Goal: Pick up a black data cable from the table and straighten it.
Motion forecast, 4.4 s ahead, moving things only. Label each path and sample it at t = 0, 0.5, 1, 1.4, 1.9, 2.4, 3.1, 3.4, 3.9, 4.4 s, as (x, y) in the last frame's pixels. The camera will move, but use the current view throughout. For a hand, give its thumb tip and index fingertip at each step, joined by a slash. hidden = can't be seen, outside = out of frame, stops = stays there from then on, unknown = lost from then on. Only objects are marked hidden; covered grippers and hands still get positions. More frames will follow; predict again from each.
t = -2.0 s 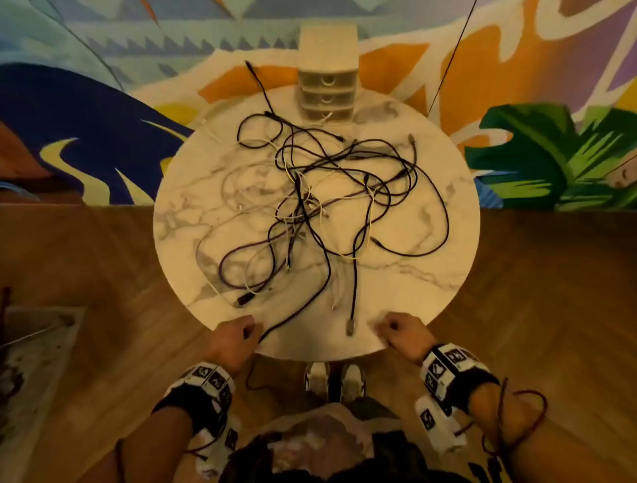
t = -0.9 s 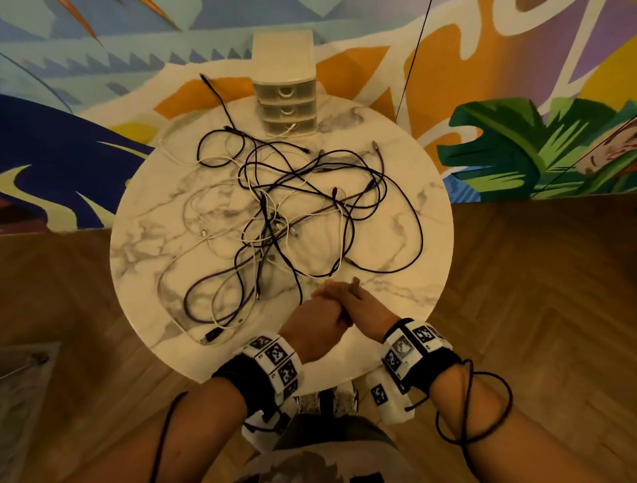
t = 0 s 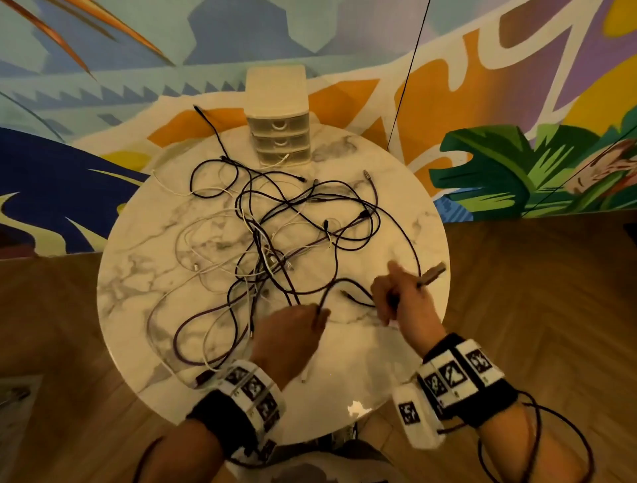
black data cable with grey USB plug: (333, 282) (325, 304) (377, 232) (322, 293) (359, 244) (318, 274) (321, 302) (327, 301) (360, 285) (500, 312)
tangle of black and white cables: (274, 234) (274, 234) (288, 228) (288, 241) (291, 234) (287, 238) (281, 246) (277, 244) (287, 241) (287, 241)
left hand: (329, 306)/(319, 317) (310, 321)/(312, 315) (296, 252)/(297, 253) (301, 311)/(299, 277) (277, 261)/(278, 257) (299, 277)/(297, 274) (231, 306)/(249, 280) (256, 302)/(255, 288) (293, 270)/(300, 269) (539, 341)/(516, 349)
right hand: (390, 260)/(383, 312) (353, 275)/(332, 296) (422, 258)/(387, 257) (351, 271)/(327, 290) (426, 239)/(390, 246) (353, 258)/(325, 270) (351, 282)/(337, 303) (363, 288)/(346, 309) (430, 266)/(396, 286) (543, 284)/(509, 313)

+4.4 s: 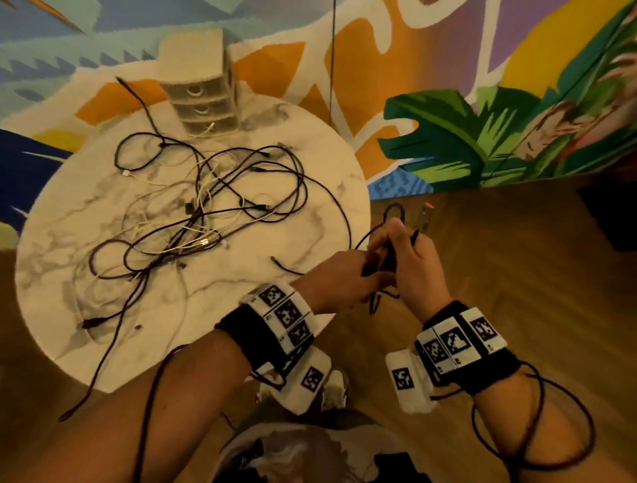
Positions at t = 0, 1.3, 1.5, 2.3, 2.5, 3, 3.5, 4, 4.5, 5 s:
black data cable with grey USB plug: (383, 254) (449, 243) (449, 249) (442, 280) (450, 260) (391, 292) (377, 298) (369, 282) (364, 280) (358, 278)
thin black data cable: (345, 219) (345, 219) (345, 219) (345, 219) (345, 219) (346, 222) (345, 218) (353, 217) (343, 226) (355, 228)
left hand: (398, 271)/(384, 283) (503, 133)/(481, 146) (499, 140)/(479, 154) (489, 241)/(473, 244) (474, 258)/(465, 258) (305, 278)/(307, 266) (322, 285)/(318, 281) (361, 296)/(354, 290) (345, 250)/(344, 262) (338, 246)/(344, 255)
right hand: (399, 218)/(373, 248) (421, 302)/(413, 317) (417, 316)/(417, 327) (397, 286)/(407, 301) (417, 265)/(406, 257) (401, 247)/(379, 261) (369, 259)/(358, 285) (363, 246)/(361, 263) (365, 224)/(342, 246) (348, 232)/(346, 255)

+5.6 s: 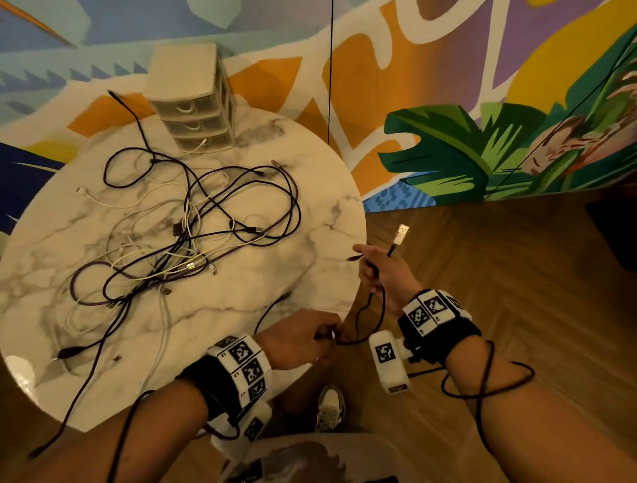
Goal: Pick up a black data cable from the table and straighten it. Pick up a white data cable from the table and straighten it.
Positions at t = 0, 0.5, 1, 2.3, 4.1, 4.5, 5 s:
black data cable with grey USB plug: (366, 304) (379, 327) (391, 343) (422, 314) (396, 343) (354, 343) (283, 370)
thin black data cable: (363, 339) (367, 365) (364, 357) (423, 317) (377, 354) (353, 351) (277, 378)
white data cable: (162, 299) (162, 299) (162, 299) (162, 299) (162, 299) (162, 299) (165, 312)
left hand: (333, 341)/(342, 342) (364, 236)/(376, 241) (419, 271)/(422, 265) (527, 242)/(507, 251) (402, 265)/(386, 267) (346, 281)/(330, 271) (149, 372)/(133, 377)
right hand: (366, 249)/(355, 249) (368, 283)/(366, 278) (378, 290)/(382, 315) (408, 325)/(412, 349) (358, 283)/(355, 283) (320, 292)/(309, 295) (245, 302)/(234, 334)

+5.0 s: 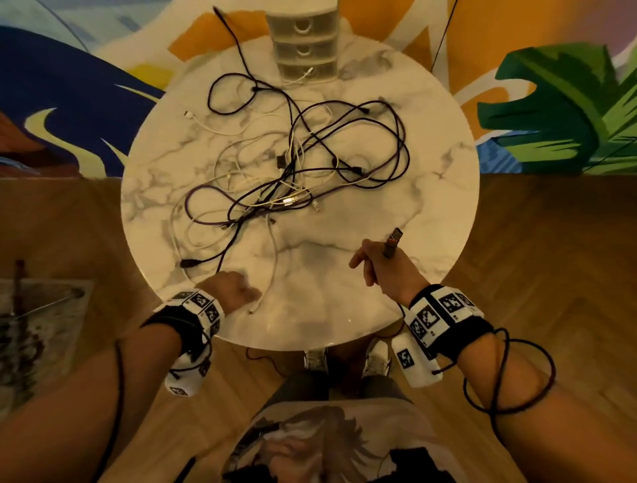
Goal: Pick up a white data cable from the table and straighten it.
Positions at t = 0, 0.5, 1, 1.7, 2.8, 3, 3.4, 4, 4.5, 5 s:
black data cable with grey USB plug: (400, 307) (372, 298) (372, 304) (380, 283) (380, 271) (376, 262) (388, 248) (406, 237) (363, 215) (399, 239)
thin black data cable: (402, 313) (373, 302) (374, 317) (377, 289) (382, 276) (372, 267) (383, 255) (401, 242) (365, 218) (401, 251)
white data cable: (273, 239) (268, 228) (304, 218) (309, 204) (327, 201) (314, 221) (322, 203) (346, 196) (330, 189) (335, 173)
tangle of black and white cables: (289, 171) (289, 171) (289, 171) (289, 171) (289, 171) (289, 171) (295, 152) (288, 158) (294, 161) (290, 152)
left hand: (261, 290)/(243, 293) (318, 289)/(305, 298) (336, 250)/(338, 244) (343, 232)/(343, 235) (345, 200)/(351, 191) (304, 246)/(304, 234) (282, 187)/(281, 182) (297, 193)/(299, 196) (331, 198)/(332, 201) (293, 182)/(297, 178)
right hand: (365, 238)/(352, 267) (339, 256)/(331, 288) (343, 237)/(340, 269) (358, 208)/(336, 218) (351, 200)/(348, 226) (367, 197)/(355, 229) (396, 183)/(378, 217) (462, 135)/(432, 193) (337, 187)/(339, 237) (396, 151)/(366, 186)

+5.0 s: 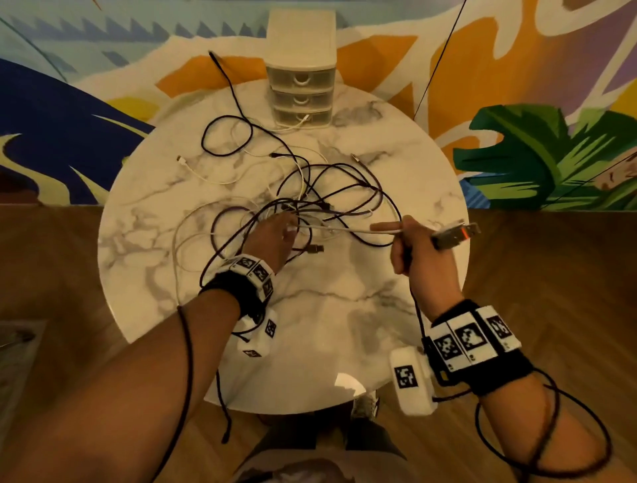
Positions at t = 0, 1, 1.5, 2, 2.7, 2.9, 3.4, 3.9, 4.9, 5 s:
black data cable with grey USB plug: (416, 304) (374, 318) (376, 320) (377, 313) (385, 314) (383, 313) (397, 318) (418, 327) (404, 316) (407, 317)
thin black data cable: (419, 317) (376, 325) (378, 327) (379, 321) (387, 322) (386, 321) (399, 326) (416, 332) (406, 322) (409, 323)
white data cable: (343, 230) (330, 266) (320, 263) (332, 258) (339, 256) (341, 255) (354, 256) (369, 255) (351, 253) (353, 248)
tangle of black and white cables: (294, 204) (306, 236) (303, 237) (306, 238) (308, 238) (308, 230) (294, 221) stops
left hand: (293, 232)/(296, 226) (244, 241)/(248, 247) (248, 245)/(255, 253) (241, 222)/(241, 234) (224, 233)/(214, 222) (336, 301)/(329, 265) (266, 279)/(269, 251) (322, 251)/(321, 250) (306, 253)/(306, 251) (302, 248)/(304, 241)
right hand: (410, 215)/(380, 247) (355, 255)/(336, 268) (359, 255)/(341, 269) (367, 250)/(351, 270) (377, 248)/(358, 264) (374, 250)/(355, 267) (384, 251)/(365, 268) (409, 251)/(398, 265) (401, 236)/(374, 250) (407, 234)/(380, 249)

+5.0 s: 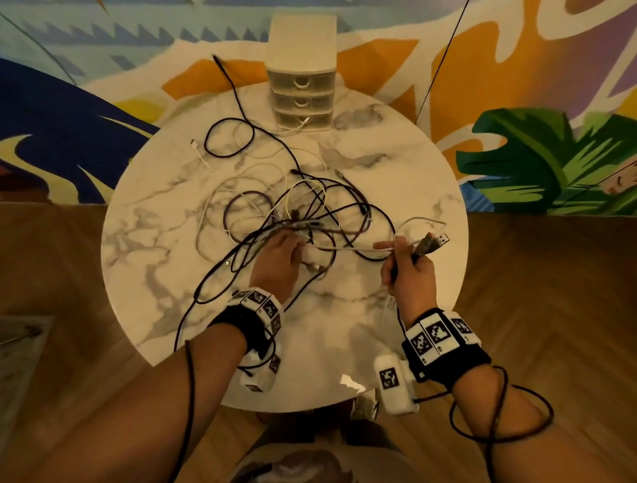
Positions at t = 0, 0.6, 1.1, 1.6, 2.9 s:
black data cable with grey USB plug: (400, 319) (422, 319) (446, 325) (525, 348) (586, 315)
thin black data cable: (402, 325) (425, 333) (443, 335) (511, 369) (582, 317)
white data cable: (348, 249) (366, 248) (403, 292) (525, 322) (590, 325)
left hand: (299, 248)/(302, 242) (296, 257)/(294, 255) (371, 364)/(354, 370) (497, 268)/(502, 283) outside
right hand: (402, 236)/(374, 250) (436, 231)/(409, 258) (464, 233)/(436, 254) (561, 256)/(522, 284) (518, 315)/(534, 339)

